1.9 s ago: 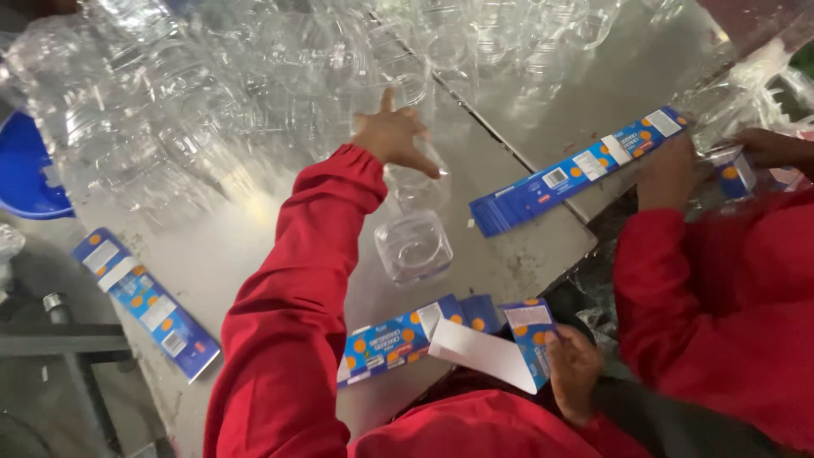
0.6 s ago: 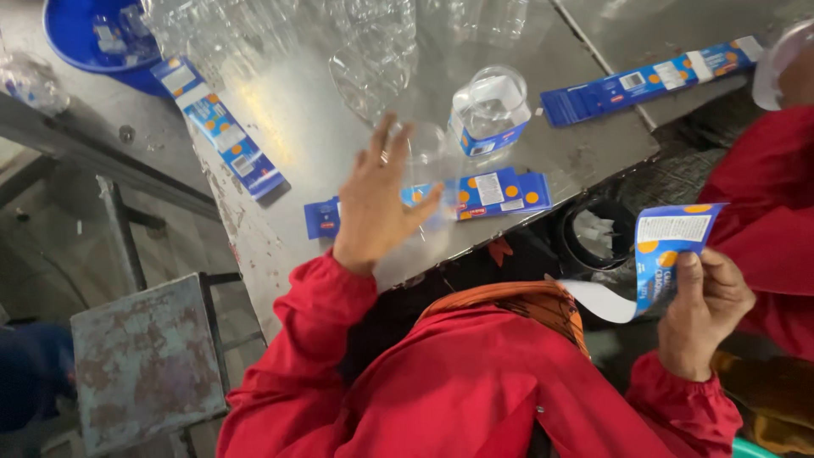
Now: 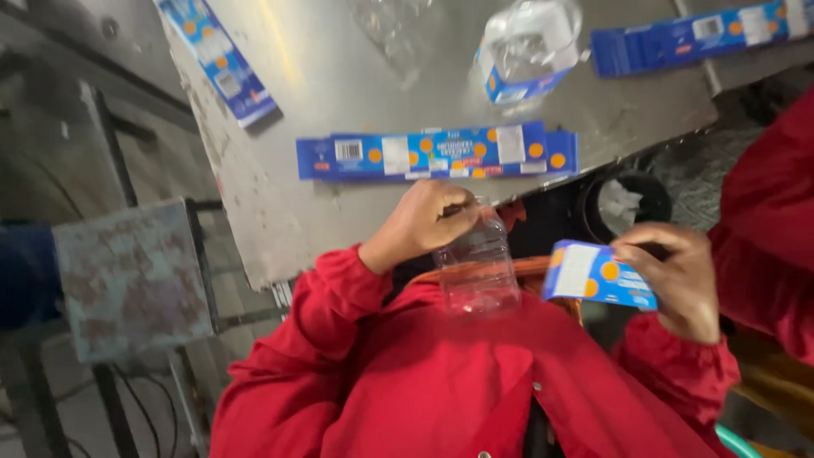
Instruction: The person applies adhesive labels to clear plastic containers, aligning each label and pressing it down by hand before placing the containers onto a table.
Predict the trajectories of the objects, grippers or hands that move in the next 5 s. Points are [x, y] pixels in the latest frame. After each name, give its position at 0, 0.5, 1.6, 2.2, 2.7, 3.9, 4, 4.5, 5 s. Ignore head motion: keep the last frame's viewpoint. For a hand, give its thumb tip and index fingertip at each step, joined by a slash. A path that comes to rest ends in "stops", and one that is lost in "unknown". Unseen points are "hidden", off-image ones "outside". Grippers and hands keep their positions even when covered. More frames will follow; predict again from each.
clear plastic jar: [476, 261] [482, 263] [536, 204] [532, 221] [529, 230] hidden hidden hidden hidden
blue cracker label: [603, 276] [495, 272] [536, 206] [554, 214] [561, 221] hidden hidden hidden hidden
blue cracker label: [426, 153] [426, 153] [426, 153] [426, 153] [426, 153] [441, 154] [526, 162] [521, 233] [526, 223]
left hand: [476, 216]/[465, 218] [455, 273]/[487, 224] [511, 226]/[486, 163] [521, 260]/[506, 184] [555, 293]/[519, 216] [468, 180]/[469, 163] [448, 175]/[458, 139] [505, 233]/[512, 227] [500, 227]/[507, 220]
right hand: [616, 250]/[614, 248] [558, 247]/[569, 235] [540, 287]/[515, 265] [542, 272]/[565, 260] [576, 235]/[621, 170] [561, 188]/[563, 181] [667, 172]/[673, 172] [529, 235]/[538, 216] [540, 235]/[541, 215]

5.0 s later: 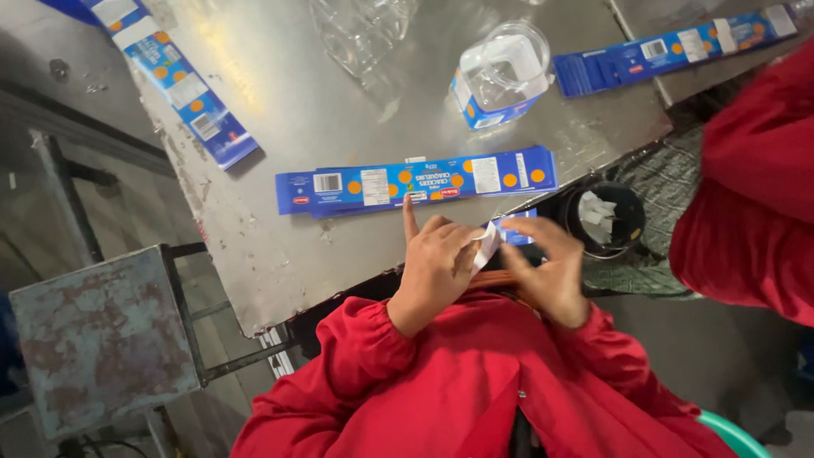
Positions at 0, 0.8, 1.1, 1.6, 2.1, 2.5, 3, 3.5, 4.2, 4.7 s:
blue cracker label: [499, 239] [483, 242] [485, 259] [478, 224] [429, 246] [463, 243] [476, 222] [442, 228] [473, 236] [515, 239]
left hand: [475, 244]/[481, 236] [462, 237]/[463, 233] [489, 273]/[499, 255] [427, 238]/[436, 228] [464, 264]/[467, 254] [454, 237]/[453, 227] [456, 214]/[456, 206] [484, 249]/[483, 243] [468, 224]/[468, 210] [485, 203]/[473, 172]
right hand: [514, 247]/[512, 229] [460, 283]/[459, 273] [494, 272]/[492, 265] [534, 248]/[532, 247] [476, 262]/[473, 246] [594, 198]/[581, 217] [474, 280]/[488, 249] [493, 243]/[497, 227] [597, 205]/[597, 212] [540, 249]/[539, 240]

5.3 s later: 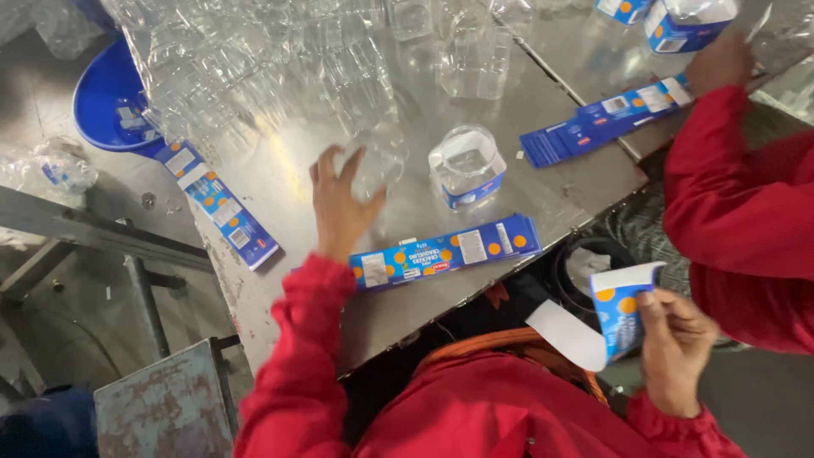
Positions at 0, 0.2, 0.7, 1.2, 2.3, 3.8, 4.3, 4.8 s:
clear plastic jar: [373, 159] [379, 236] [439, 303] [464, 359] [506, 289] [466, 291] [416, 174] [434, 165]
blue cracker label: [613, 318] [623, 303] [581, 336] [476, 372] [501, 293] [491, 288] [424, 187] [433, 192]
blue cracker label: [426, 257] [426, 257] [426, 257] [426, 257] [426, 257] [426, 257] [426, 257] [396, 282]
left hand: [380, 191]/[360, 150] [398, 261]/[368, 225] [432, 298]/[412, 265] [451, 371]/[465, 338] [460, 287]/[460, 256] [501, 317]/[478, 271] [428, 212]/[436, 194] [438, 299]/[435, 273]
right hand: [645, 297]/[642, 293] [653, 280]/[645, 280] [600, 314]/[601, 305] [491, 343]/[498, 333] [528, 325]/[519, 314] [539, 273]/[555, 237] [554, 287]/[550, 268] [542, 284]/[536, 272]

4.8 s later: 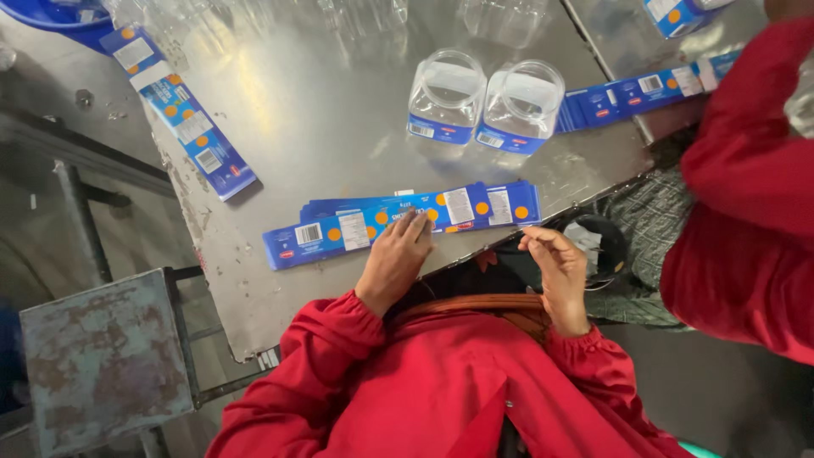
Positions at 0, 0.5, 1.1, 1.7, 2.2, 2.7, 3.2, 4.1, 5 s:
blue cracker label: [382, 225] [389, 219] [388, 208] [386, 205] [384, 207] [386, 206] [396, 218] [410, 220] [449, 235]
left hand: [424, 247]/[425, 220] [416, 244]/[424, 228] [411, 222]/[411, 220] [418, 226]/[413, 223] [457, 275]/[455, 243] [441, 260]/[450, 246] [451, 258]/[452, 243] [446, 254]/[443, 250] [363, 223]/[357, 223]
right hand: [531, 242]/[527, 230] [523, 231]/[519, 219] [501, 221]/[513, 201] [480, 225]/[477, 214] [488, 255]/[489, 254] [477, 232]/[467, 234] [480, 248]/[475, 235] [518, 221]/[510, 241] [534, 236]/[531, 237]

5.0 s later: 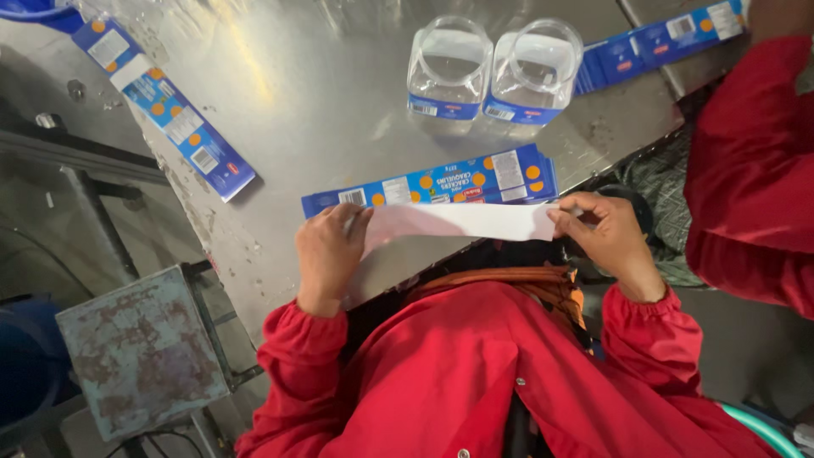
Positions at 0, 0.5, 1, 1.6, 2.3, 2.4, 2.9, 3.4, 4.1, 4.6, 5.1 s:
clear plastic jar: outside outside outside outside outside outside outside outside [367, 127] [466, 275] [496, 271]
blue cracker label: [458, 221] [463, 259] [459, 247] [463, 242] [448, 227] [435, 221] [442, 217] [560, 213] [603, 224] [503, 299] [490, 272]
left hand: [368, 210]/[361, 210] [463, 247]/[465, 239] [455, 233]/[459, 224] [456, 229]/[460, 219] [434, 216]/[433, 208] [420, 209]/[420, 202] [420, 201]/[419, 194] [354, 70]/[330, 44] [294, 115]/[319, 119] [448, 286]/[471, 255] [454, 273]/[467, 210]
right hand: [551, 213]/[548, 213] [478, 244]/[480, 227] [509, 216]/[497, 220] [516, 211]/[506, 210] [589, 192]/[581, 206] [596, 196]/[601, 202] [531, 233]/[542, 213] [602, 212]/[597, 200] [640, 210]/[640, 196] [518, 267]/[519, 263] [556, 267]/[563, 247]

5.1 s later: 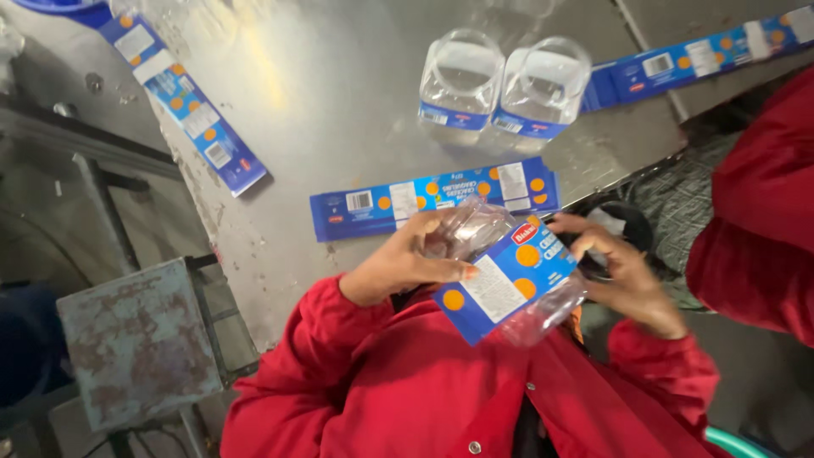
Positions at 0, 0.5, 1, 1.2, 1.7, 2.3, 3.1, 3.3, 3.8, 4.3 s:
clear plastic jar: [515, 274] [539, 229] [532, 229] [522, 228] [514, 238] [448, 207] [394, 77] stops
blue cracker label: [506, 277] [529, 232] [537, 229] [537, 223] [534, 243] [464, 202] [390, 112] stops
blue cracker label: [430, 197] [430, 197] [430, 197] [430, 197] [430, 197] [563, 210] [486, 236] [475, 219] [478, 226] [490, 239]
left hand: [473, 273]/[489, 214] [496, 225]/[496, 189] [507, 241]/[504, 191] [510, 261]/[496, 190] [517, 253]/[502, 197] [442, 219]/[433, 185] [484, 250]/[491, 241] [478, 245]/[487, 237] [487, 238]/[491, 231] [489, 239]/[490, 229]
right hand: [569, 279]/[577, 260] [565, 260]/[558, 245] [518, 289]/[523, 281] [520, 293]/[526, 283] [541, 248]/[553, 237] [633, 202]/[635, 201] [510, 247]/[514, 229] [498, 248]/[500, 232] [508, 238]/[509, 224] [576, 219]/[573, 217]

